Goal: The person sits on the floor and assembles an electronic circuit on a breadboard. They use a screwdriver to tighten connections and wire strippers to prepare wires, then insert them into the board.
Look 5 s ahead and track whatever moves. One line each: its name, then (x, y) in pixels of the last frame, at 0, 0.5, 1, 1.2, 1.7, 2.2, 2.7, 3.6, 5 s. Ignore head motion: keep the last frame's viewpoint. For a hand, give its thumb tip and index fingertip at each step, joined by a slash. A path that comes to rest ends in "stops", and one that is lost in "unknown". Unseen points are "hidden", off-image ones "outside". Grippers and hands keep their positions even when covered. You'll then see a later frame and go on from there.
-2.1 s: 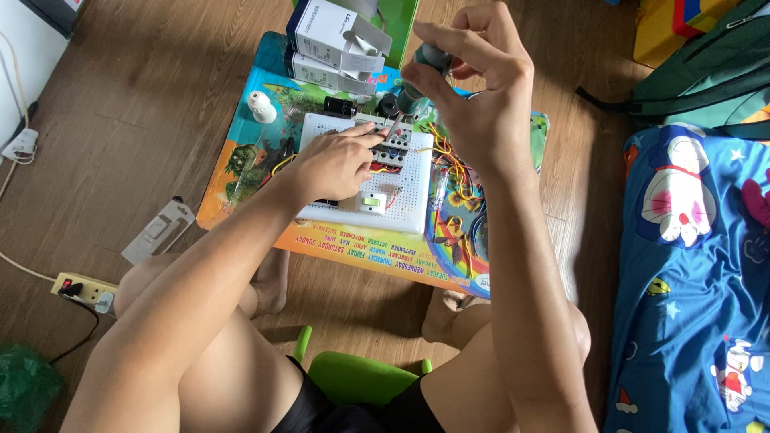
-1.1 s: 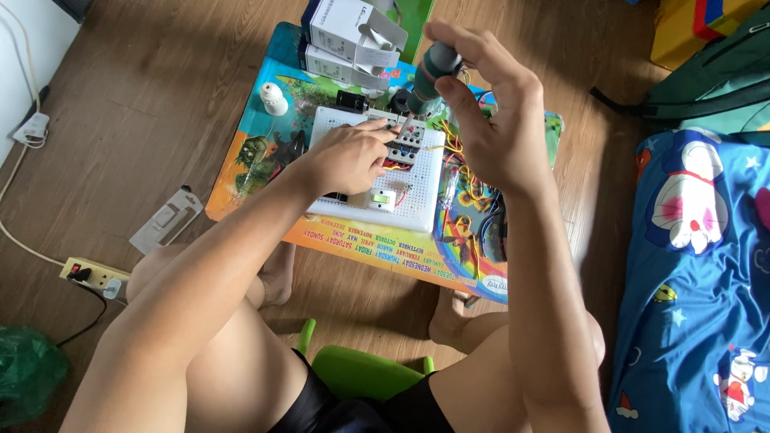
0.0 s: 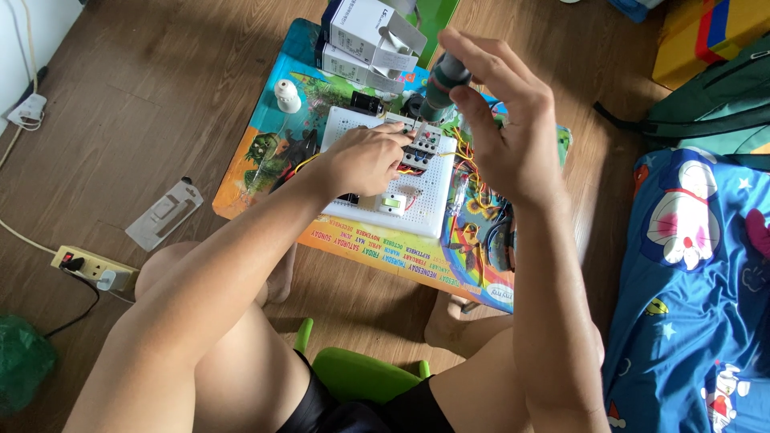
green and grey screwdriver: (438, 95) (451, 91) (454, 95) (454, 98) (460, 95) (460, 101) (459, 97) (485, 81) (487, 130)
left hand: (397, 174)/(376, 180) (397, 176)/(380, 180) (398, 176)/(377, 181) (398, 175)/(376, 181) (397, 175)/(381, 181) (397, 176)/(381, 180) (396, 174)/(381, 180) (397, 171)/(377, 176) (333, 99)/(326, 111)
right hand: (458, 84)/(443, 36) (476, 83)/(464, 32) (467, 91)/(462, 42) (453, 80)/(464, 42) (487, 77)/(471, 33) (481, 75)/(463, 32) (464, 85)/(498, 6) (489, 61)/(510, 19) (470, 121)/(492, 117)

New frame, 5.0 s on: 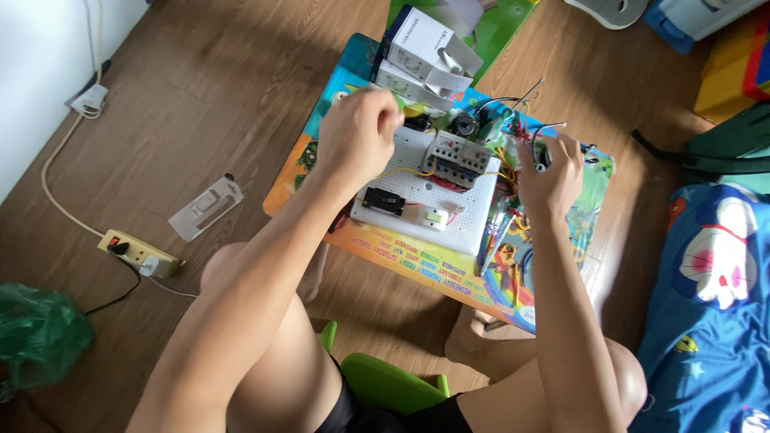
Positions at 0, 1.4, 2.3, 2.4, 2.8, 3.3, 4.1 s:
green and grey screwdriver: (538, 154) (574, 186) stops
red and black long-nose pliers: hidden (335, 187) (337, 161) (348, 160) (457, 161) (501, 182) (491, 184)
left hand: (397, 116)/(390, 126) (340, 213)/(323, 190) (327, 177)/(317, 158) (340, 184)/(333, 161) (464, 187)/(429, 198) (483, 173)/(459, 188) (469, 170)/(451, 185)
right hand: (521, 144)/(543, 142) (596, 150)/(593, 109) (583, 177)/(573, 172) (584, 187)/(573, 183) (574, 203)/(570, 200) (604, 206)/(590, 209) (585, 202)/(571, 207)

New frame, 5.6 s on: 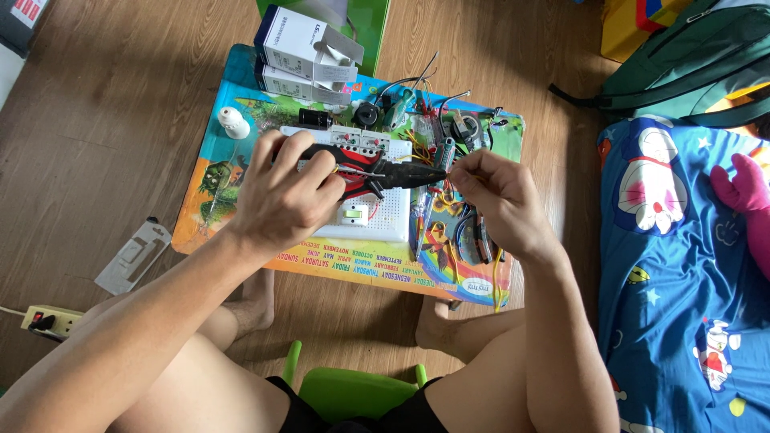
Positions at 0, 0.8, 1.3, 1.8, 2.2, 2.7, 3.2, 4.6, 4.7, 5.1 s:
red and black long-nose pliers: (371, 172) (346, 193) (367, 174) (373, 175) stops
yellow wire piece: (497, 259) (454, 254) (486, 245) (496, 246) stops
left hand: (339, 168)/(325, 185) (343, 218)/(313, 223) (366, 197)/(310, 194) (363, 198)/(316, 191) (362, 191)/(312, 186) (359, 183)/(315, 184) (355, 175)/(317, 184) (362, 185)/(320, 183) stops
right hand: (458, 174)/(449, 180) (426, 185)/(415, 186) (461, 173)/(457, 197) (467, 171)/(463, 199) (462, 172)/(457, 198) (459, 173)/(454, 203) (455, 175)/(454, 202) (457, 170)/(453, 197) (457, 170)/(453, 195) (456, 174)/(452, 202)

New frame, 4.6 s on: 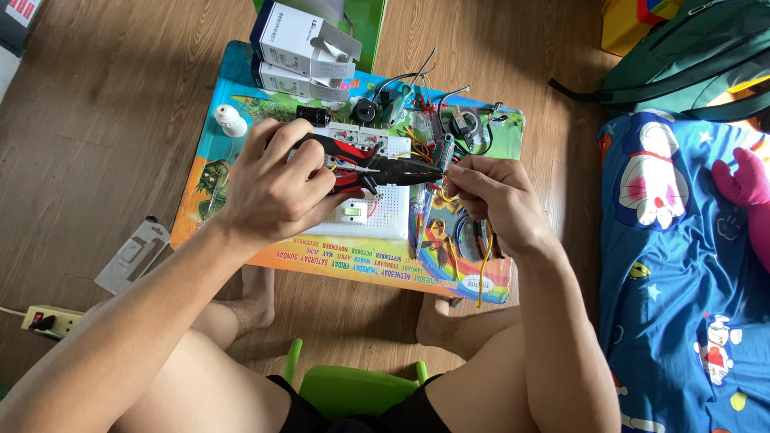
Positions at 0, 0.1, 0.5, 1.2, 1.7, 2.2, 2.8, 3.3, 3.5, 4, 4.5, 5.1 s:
red and black long-nose pliers: (367, 170) (367, 170) (367, 172) (356, 184) (355, 171) (363, 172) (345, 207) (361, 170) (368, 173) (370, 179) (357, 171) (378, 175)
yellow wire piece: (488, 245) (489, 246) (491, 247) (481, 252) (472, 244) (484, 246) (457, 253) (479, 242) (487, 243) (493, 250) (482, 246) (497, 239)
left hand: (355, 184)/(313, 181) (355, 185)/(313, 181) (358, 185)/(315, 184) (351, 215)/(302, 210) (349, 199)/(305, 193) (361, 200)/(313, 192) (338, 215)/(298, 245) (360, 195)/(312, 190) (364, 199)/(315, 192) (363, 205)/(321, 198) (358, 199)/(323, 192) (374, 198)/(333, 189)
right hand: (451, 167)/(448, 195) (451, 167)/(448, 193) (451, 171)/(447, 199) (437, 179)/(429, 196) (449, 171)/(437, 192) (451, 172)/(450, 197) (433, 188)/(421, 198) (447, 166)/(440, 188) (455, 172)/(451, 196) (454, 177)/(446, 194) (443, 174)/(434, 189) (465, 174)/(463, 200)

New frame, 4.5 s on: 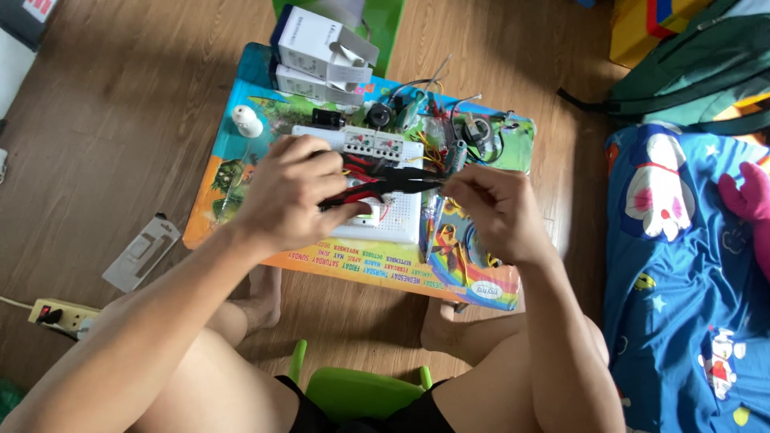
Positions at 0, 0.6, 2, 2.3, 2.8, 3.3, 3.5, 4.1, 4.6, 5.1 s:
green and grey screwdriver: (458, 159) (458, 159) (458, 159) (458, 159) (458, 159) (458, 159) (458, 159) (441, 172) (445, 163) (481, 99)
red and black long-nose pliers: (371, 179) (391, 184) (239, 133) (248, 144) (261, 163) (265, 159) (264, 161) (260, 169) stops
yellow wire piece: (491, 257) (536, 255) (507, 212) (497, 201) (508, 221) (533, 282) (505, 300) (155, 140) (161, 135) (188, 139)
left hand: (369, 206)/(335, 198) (386, 206)/(346, 196) (242, 153)/(225, 169) (250, 161)/(233, 170) (262, 188)/(243, 190) (258, 190)/(242, 189) (303, 162)/(291, 158) (340, 167)/(331, 185) (321, 185)/(307, 188) (334, 188)/(331, 197)
right hand: (454, 185)/(445, 199) (477, 185)/(473, 212) (497, 163)/(483, 164) (474, 165)/(460, 165) (451, 176)/(447, 176) (428, 200)/(429, 188) (412, 216)/(414, 199) (439, 185)/(456, 178) (447, 180)/(467, 169) (500, 114)/(560, 50)

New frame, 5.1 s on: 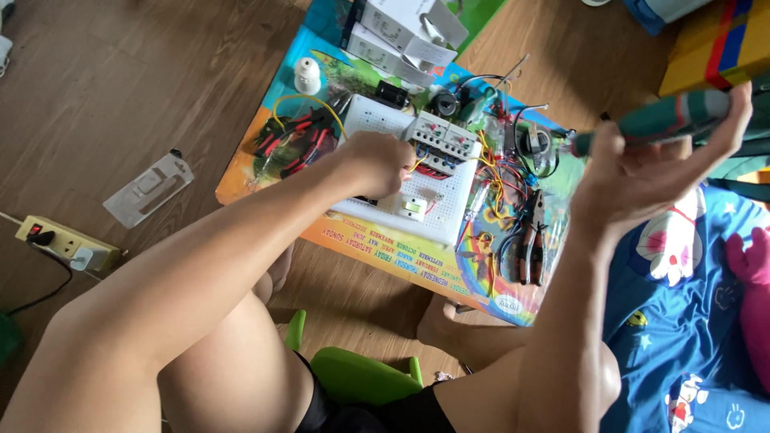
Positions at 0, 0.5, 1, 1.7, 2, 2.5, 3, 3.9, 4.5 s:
green and grey screwdriver: (632, 126) (574, 121) (569, 121) (557, 120) (558, 120) (561, 120) (570, 121) (718, 153) (758, 175)
yellow wire piece: (322, 103) (362, 111) (361, 109) (366, 104) (374, 107) (376, 109) (377, 109) (411, 128) (411, 128)
left hand: (393, 170)/(388, 179) (396, 172)/(408, 182) (394, 167)/(409, 180) (391, 163)/(407, 178) (407, 159)/(414, 184) (401, 169)/(409, 182) (405, 164)/(411, 179) (428, 174)/(410, 179) (426, 172)/(411, 180)
right hand: (617, 140)/(742, 94) (542, 124)/(655, 103) (537, 127)/(651, 105) (529, 123)/(636, 97) (534, 118)/(640, 94) (534, 112)/(623, 89) (541, 120)/(593, 85) (547, 128)/(596, 94) (560, 121)/(601, 96)

